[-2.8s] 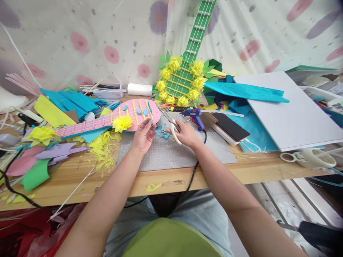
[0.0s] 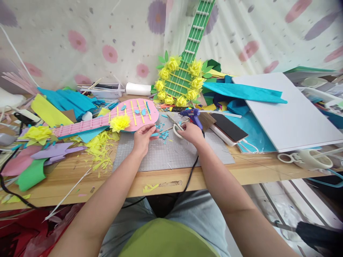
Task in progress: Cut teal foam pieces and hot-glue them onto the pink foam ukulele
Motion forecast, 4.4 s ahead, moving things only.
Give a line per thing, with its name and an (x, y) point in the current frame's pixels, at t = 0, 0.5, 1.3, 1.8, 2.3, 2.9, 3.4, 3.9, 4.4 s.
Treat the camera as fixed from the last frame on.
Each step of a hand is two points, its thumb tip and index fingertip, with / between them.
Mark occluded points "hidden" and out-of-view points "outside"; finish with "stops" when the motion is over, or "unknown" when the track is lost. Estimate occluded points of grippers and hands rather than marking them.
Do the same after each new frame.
white-handled scissors: (176, 126) (171, 124) (167, 130) (167, 130) (167, 130) (173, 124) stops
small teal foam piece: (156, 126) (148, 123) (144, 123) (145, 123) (145, 123) (140, 121) (138, 121) (146, 125) (149, 125)
left hand: (158, 127)/(154, 125) (149, 124)/(147, 122) (147, 125)/(144, 119) (148, 125)/(144, 119) (149, 124)/(144, 121) (142, 121)/(139, 119) (140, 120)/(138, 118) (149, 125)/(146, 120) (151, 126)/(147, 123)
right hand: (178, 130)/(181, 130) (168, 132)/(174, 125) (169, 133)/(175, 133) (169, 133)/(175, 133) (169, 133)/(175, 134) (177, 126)/(179, 123) (163, 124)/(153, 120) (193, 129)/(193, 130) (189, 119)/(193, 119)

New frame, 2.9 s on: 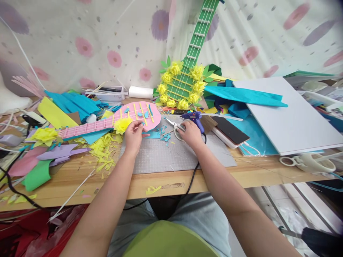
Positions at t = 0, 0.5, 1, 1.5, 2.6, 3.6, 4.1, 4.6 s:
small teal foam piece: (143, 124) (141, 123) (149, 127) (152, 128) (159, 130) (160, 131) (161, 131) (155, 128)
left hand: (145, 123)/(142, 122) (144, 123)/(141, 121) (152, 127)/(149, 122) (154, 129)/(150, 126) (160, 131)/(154, 126) (162, 130)/(159, 130) (162, 130)/(158, 130) (158, 128)/(153, 126)
right hand: (179, 128)/(181, 126) (165, 126)/(156, 122) (195, 132)/(195, 132) (190, 122)/(194, 121) (159, 132)/(164, 127) (162, 132)/(164, 131) (161, 132)/(164, 128) (190, 125)/(199, 124)

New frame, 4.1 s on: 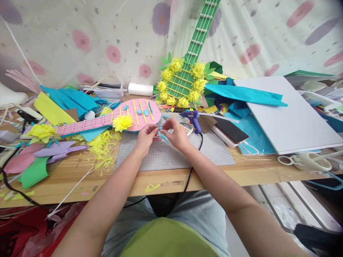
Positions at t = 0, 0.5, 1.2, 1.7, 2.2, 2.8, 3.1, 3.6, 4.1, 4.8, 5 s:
blue hot glue gun: (193, 117) (192, 117) (182, 122) (180, 123) (180, 123) (180, 122) (180, 122) (180, 123) (189, 117) (194, 114) (194, 114)
small teal foam piece: (160, 128) (155, 126) (154, 125) (154, 125) (154, 125) (155, 125) (155, 125) (155, 125) (146, 114) hidden hidden
left hand: (161, 128)/(158, 127) (157, 126)/(153, 124) (154, 125)/(151, 124) (155, 126)/(152, 123) (155, 126)/(152, 124) (156, 126)/(152, 124) (155, 125)/(151, 124) (155, 125)/(152, 124) (149, 117)/(144, 113) (143, 121)/(148, 117) (142, 121)/(148, 117)
right hand: (161, 130)/(164, 126) (190, 123)/(198, 122) (178, 127)/(179, 132) (175, 129)/(179, 134) (175, 129)/(180, 134) (175, 129)/(179, 133) (175, 130)/(180, 134) (175, 130)/(180, 133) (182, 121)/(185, 128) (189, 117)/(190, 122) (188, 117)/(190, 121)

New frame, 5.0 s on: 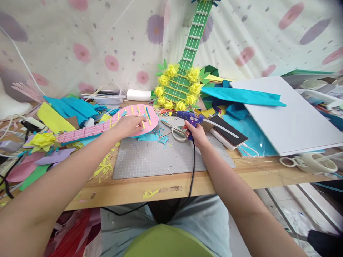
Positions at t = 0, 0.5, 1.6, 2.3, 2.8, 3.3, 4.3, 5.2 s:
left hand: (140, 127)/(146, 122) (140, 127)/(145, 122) (121, 101)/(123, 98) (137, 128)/(142, 121) (140, 129)/(146, 122) (141, 128)/(146, 123) (165, 138)/(162, 140) (101, 131)/(101, 119)

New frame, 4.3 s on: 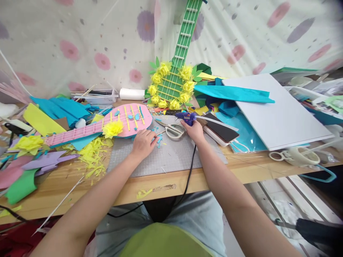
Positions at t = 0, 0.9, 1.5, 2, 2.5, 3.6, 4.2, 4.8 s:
pink foam ukulele: (114, 124) (114, 123) (118, 125) (120, 133) stops
left hand: (159, 138)/(156, 140) (94, 133)/(93, 120) (99, 139)/(99, 123) (109, 154)/(106, 140) (127, 116)/(123, 118) unknown

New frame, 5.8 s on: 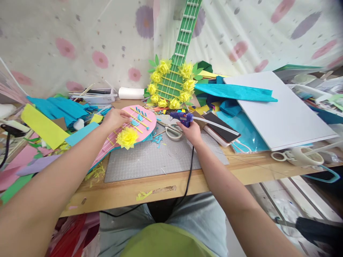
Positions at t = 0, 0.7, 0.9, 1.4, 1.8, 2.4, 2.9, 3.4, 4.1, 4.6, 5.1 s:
blue hot glue gun: (183, 118) (184, 117) (184, 117) (181, 120) (173, 124) (172, 125) (173, 125) (173, 124) (184, 117) stops
left hand: (132, 122)/(130, 119) (129, 117)/(126, 116) (126, 117)/(125, 114) (142, 120)/(143, 114) (145, 126)/(146, 118) (147, 126)/(147, 117) (148, 127)/(147, 118) (148, 127)/(147, 118) (147, 124)/(146, 115) (142, 124)/(140, 114) (141, 124)/(143, 114)
right hand: (177, 122)/(181, 124) (178, 122)/(182, 122) (178, 122)/(182, 123) (173, 125)/(176, 129) (167, 131)/(168, 129) (167, 132)/(167, 127) (167, 131)/(167, 127) (167, 131)/(167, 127) (178, 122)/(180, 122) (180, 123)/(184, 123) (174, 133)/(180, 132)

